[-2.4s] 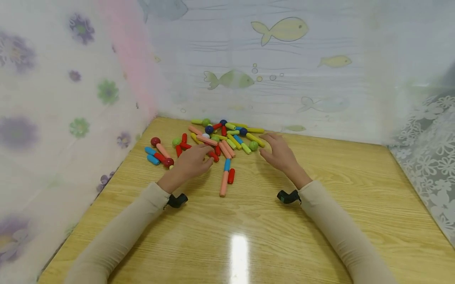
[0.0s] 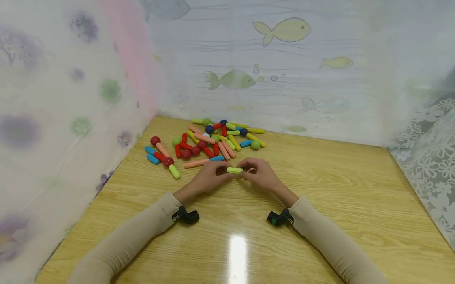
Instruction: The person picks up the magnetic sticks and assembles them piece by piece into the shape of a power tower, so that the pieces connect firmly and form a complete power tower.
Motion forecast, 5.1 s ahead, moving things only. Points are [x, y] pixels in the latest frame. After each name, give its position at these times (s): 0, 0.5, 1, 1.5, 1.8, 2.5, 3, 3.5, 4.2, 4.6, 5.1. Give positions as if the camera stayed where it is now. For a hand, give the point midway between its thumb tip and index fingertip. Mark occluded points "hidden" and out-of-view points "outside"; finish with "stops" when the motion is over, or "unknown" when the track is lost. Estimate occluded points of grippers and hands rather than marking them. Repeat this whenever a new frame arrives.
short lime magnetic stick: [235, 170] [228, 176] [225, 181] [226, 180] stops
green magnetic ball: [255, 145] [255, 145] [255, 145] hidden hidden hidden [289, 153] [289, 153] [242, 173] [240, 176] [241, 177]
navy magnetic ball: [243, 132] [243, 132] [243, 132] [268, 132] stops
long peach magnetic stick: [197, 163] [197, 163] [200, 158] [220, 150] stops
long yellow magnetic stick: [256, 140] [256, 140] [256, 140] [280, 141] [274, 143] [279, 144] stops
short blue magnetic stick: [245, 144] [245, 144] [265, 144] [279, 145] [279, 143] [286, 145] stops
left hand: [233, 172] [226, 176] [222, 180] [223, 179] [223, 179] [224, 179] [223, 179] [224, 178] [225, 175] [225, 176] [204, 153]
right hand: [236, 170] [230, 153] [209, 146] [237, 145] [268, 142] [281, 155] [281, 152] [284, 153] [241, 170] [238, 174] [239, 176]

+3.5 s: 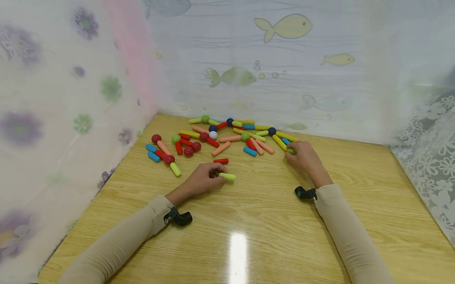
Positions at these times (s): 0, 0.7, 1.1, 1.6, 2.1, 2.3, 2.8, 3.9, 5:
green magnetic ball: [290, 151] [243, 170] [241, 174] [242, 174] [242, 175] [242, 174] [242, 173] [238, 170] [238, 170]
red magnetic ball: [188, 151] [188, 151] [188, 151] [190, 150] [191, 149] [207, 159] [215, 173] [217, 185] [214, 178]
short red magnetic stick: [179, 148] [179, 148] [179, 148] hidden hidden hidden hidden hidden [193, 144]
left hand: [224, 177] [225, 173] [225, 174] [205, 151] [193, 151] [206, 159] [214, 173] [194, 151] [194, 146]
right hand: [284, 151] [242, 168] [239, 172] [239, 174] [239, 173] [240, 173] [239, 173] [237, 168] [238, 168]

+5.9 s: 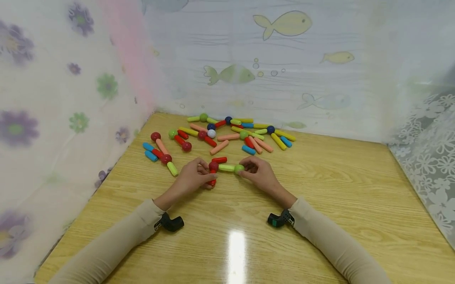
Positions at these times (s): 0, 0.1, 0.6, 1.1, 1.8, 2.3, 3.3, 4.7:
short red magnetic stick: [220, 160] [220, 160] [220, 160] [220, 160] [220, 160] [222, 161] [228, 180] [230, 183]
right hand: [237, 168] [237, 168] [236, 169] [236, 169] [235, 165] [222, 156] [227, 178] [229, 161]

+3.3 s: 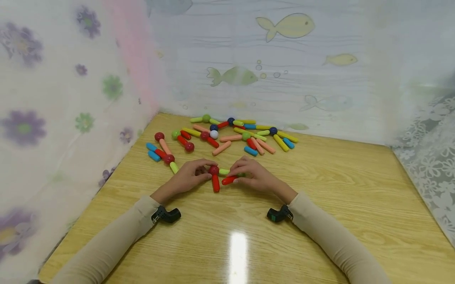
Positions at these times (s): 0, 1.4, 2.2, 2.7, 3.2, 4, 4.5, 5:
green magnetic ball: [247, 136] [247, 136] [244, 138] hidden hidden [225, 181] [221, 195] [222, 194]
right hand: [229, 179] [231, 162] [237, 139] [237, 140] [238, 134] [222, 180] [219, 195] [220, 195]

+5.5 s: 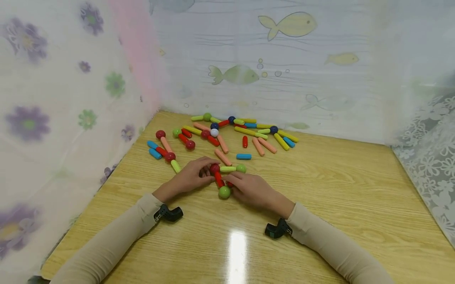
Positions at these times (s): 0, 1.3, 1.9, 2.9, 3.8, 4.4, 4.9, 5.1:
short lime magnetic stick: [228, 169] [231, 170] [232, 173] [238, 175] [238, 176] [233, 176] stops
green magnetic ball: [241, 169] [243, 177] [238, 185] stops
red magnetic ball: [215, 169] [221, 165] [227, 164] [236, 162] [238, 165] [231, 166] stops
short red magnetic stick: [219, 180] [219, 175] [219, 172] [226, 170] [226, 173] [220, 175] stops
green magnetic ball: [225, 192] [218, 188] [211, 182] [214, 177] [215, 179] [210, 182] stops
short blue magnetic stick: [244, 156] [244, 156] [244, 156] [237, 151] [237, 157] [229, 158] stops
left hand: [215, 171] [218, 177] [213, 182] [217, 176] [237, 156] [230, 163] stops
right hand: [224, 183] [236, 174] [235, 174] [234, 153] [241, 150] [268, 133] [264, 131] [263, 133]

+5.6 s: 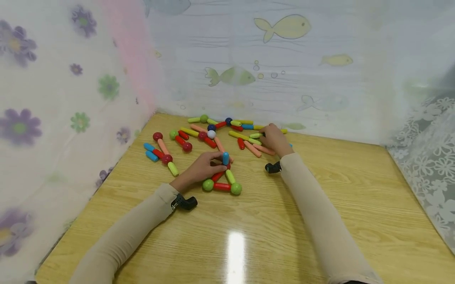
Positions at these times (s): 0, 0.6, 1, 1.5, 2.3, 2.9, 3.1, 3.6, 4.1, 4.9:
navy magnetic ball: hidden [260, 132] [244, 135] [226, 147] stops
white magnetic ball: [211, 135] [211, 135] [211, 135] [211, 135] [213, 136] [224, 136] [226, 136] [232, 134] [224, 141] [222, 138]
short red magnetic stick: [241, 144] [241, 144] [241, 144] hidden hidden hidden hidden hidden hidden [243, 132]
long peach magnetic stick: [220, 145] [220, 145] [220, 145] [220, 145] hidden hidden hidden [237, 149] [235, 150] [230, 151]
right hand: [257, 135] [253, 133] [239, 135] [222, 145] [208, 139] [218, 139] [219, 137] [228, 135] [223, 139] [236, 134]

